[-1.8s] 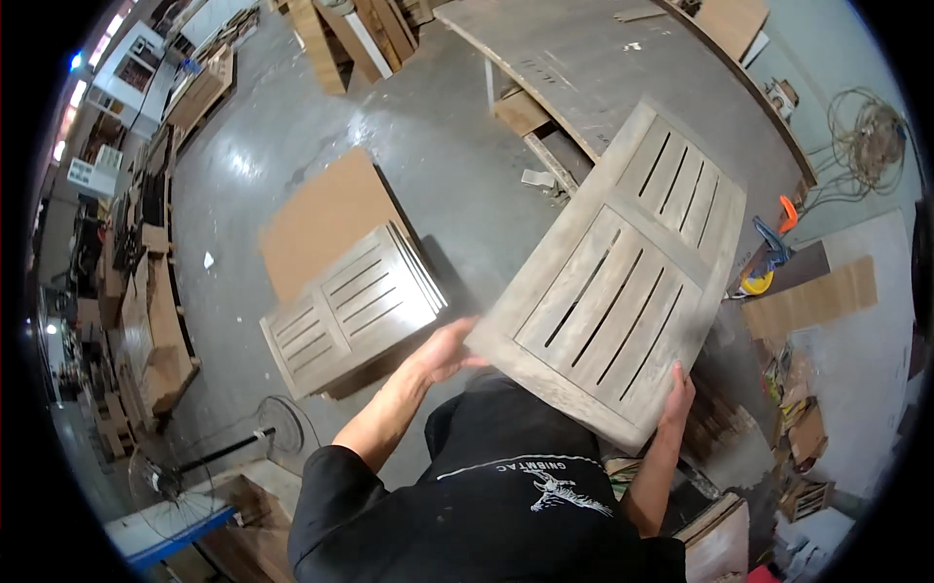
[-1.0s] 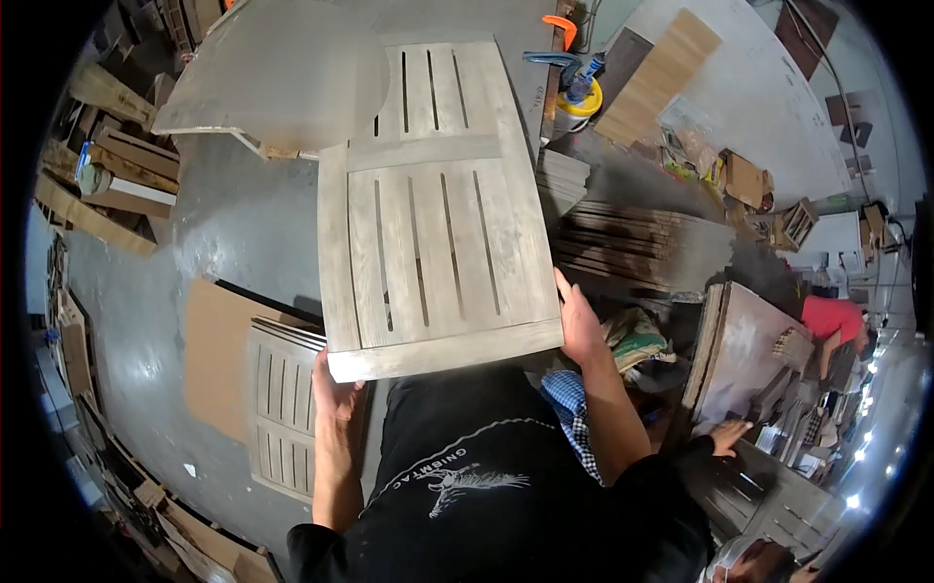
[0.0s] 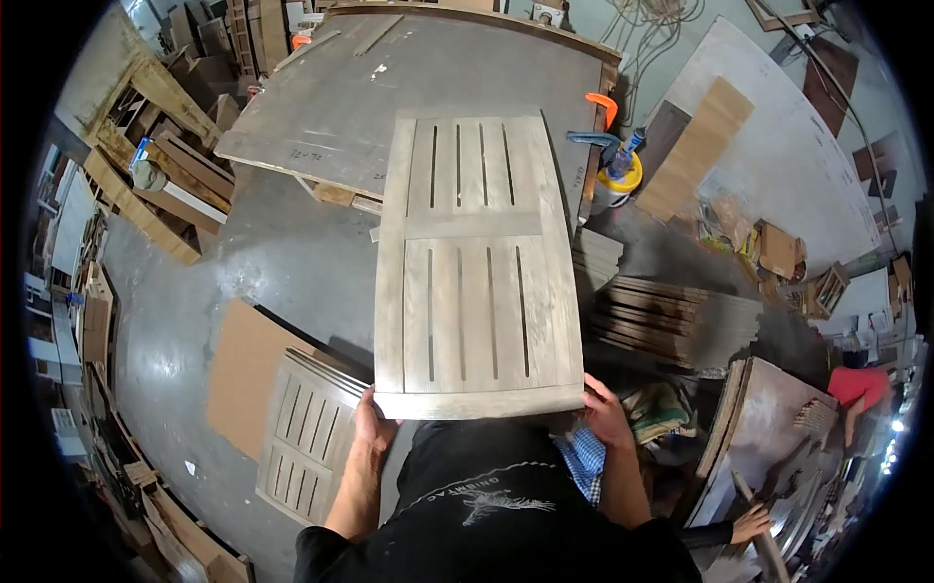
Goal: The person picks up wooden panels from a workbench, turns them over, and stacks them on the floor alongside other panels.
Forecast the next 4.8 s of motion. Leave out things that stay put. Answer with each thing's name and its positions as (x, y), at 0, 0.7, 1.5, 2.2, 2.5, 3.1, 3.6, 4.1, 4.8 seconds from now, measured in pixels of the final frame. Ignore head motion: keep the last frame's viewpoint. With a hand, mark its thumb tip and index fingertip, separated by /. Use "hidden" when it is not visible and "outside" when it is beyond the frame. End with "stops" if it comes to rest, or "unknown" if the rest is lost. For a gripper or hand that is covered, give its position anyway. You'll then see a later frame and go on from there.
slatted wooden panel: (473, 262) (473, 257) (475, 261) (471, 262) (473, 265) (453, 184) stops
stack of slatted wooden panels: hidden hidden hidden hidden hidden (477, 380) (477, 380) (497, 377) (497, 378)
left hand: (374, 386)/(389, 382) (376, 385)/(395, 381) (381, 392)/(397, 387) (377, 388)/(392, 390) (375, 387)/(391, 387) (363, 343)/(387, 336) (416, 375)/(411, 369) (423, 352)/(430, 370) (413, 363)/(422, 376)
right hand: (584, 393)/(577, 375) (576, 393)/(571, 378) (580, 390)/(577, 373) (582, 390)/(578, 369) (587, 391)/(583, 366) (581, 311)/(561, 302) (570, 331)/(570, 325) (578, 407)/(557, 408) (562, 405)/(546, 418)

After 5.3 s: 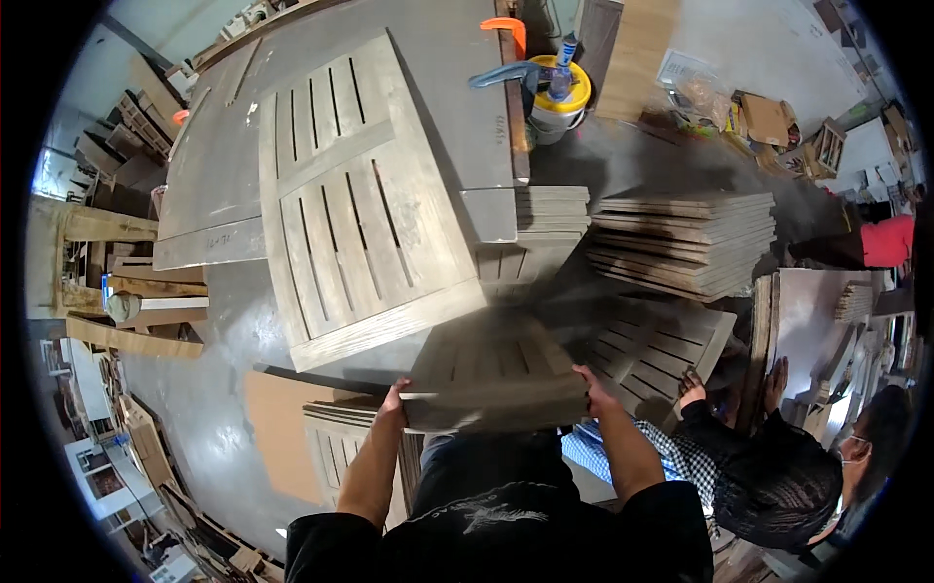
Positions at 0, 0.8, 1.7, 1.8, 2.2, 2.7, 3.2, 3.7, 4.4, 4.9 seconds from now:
slatted wooden panel: (355, 197) (355, 197) (358, 182) (352, 172) (366, 136) (390, 111) (351, 91) (354, 80) (361, 46) (377, 81)
stack of slatted wooden panels: (493, 376) (471, 299) stops
left hand: (405, 380)/(418, 383) (394, 378)/(408, 373) (284, 343)/(315, 334) (265, 351)/(299, 336) (211, 325)/(177, 249) (464, 297)/(493, 257) (407, 295)/(429, 251) (399, 247)/(423, 217) (504, 185)/(553, 149) (421, 207)/(490, 177)
right hand: (576, 367)/(563, 378) (567, 362)/(565, 355) (359, 367)/(332, 332) (347, 354)/(322, 323) (405, 370)/(425, 342) (531, 316)/(571, 316) (512, 285)/(526, 293) (459, 280)/(491, 286) (498, 183)/(604, 217) (481, 216)/(590, 232)

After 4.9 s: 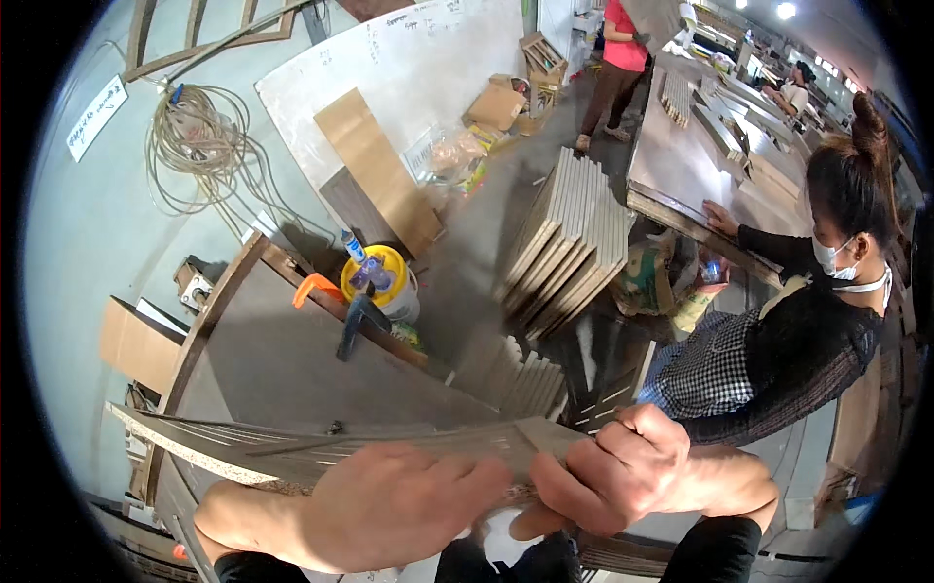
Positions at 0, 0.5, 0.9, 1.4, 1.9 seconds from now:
slatted wooden panel: (321, 456) (343, 459) (308, 440) (327, 477) (342, 492)
wooden rail strip: hidden (627, 444) (574, 381) (495, 421) (434, 454)
left hand: (480, 527)/(482, 480) (363, 470)/(340, 453) (334, 448)/(301, 426) (366, 491)/(337, 460) (351, 503)/(328, 475)
right hand: (511, 507)/(553, 455) (597, 440)/(613, 428) (712, 313)/(691, 333) (584, 396)/(561, 411) (484, 436)/(495, 418)

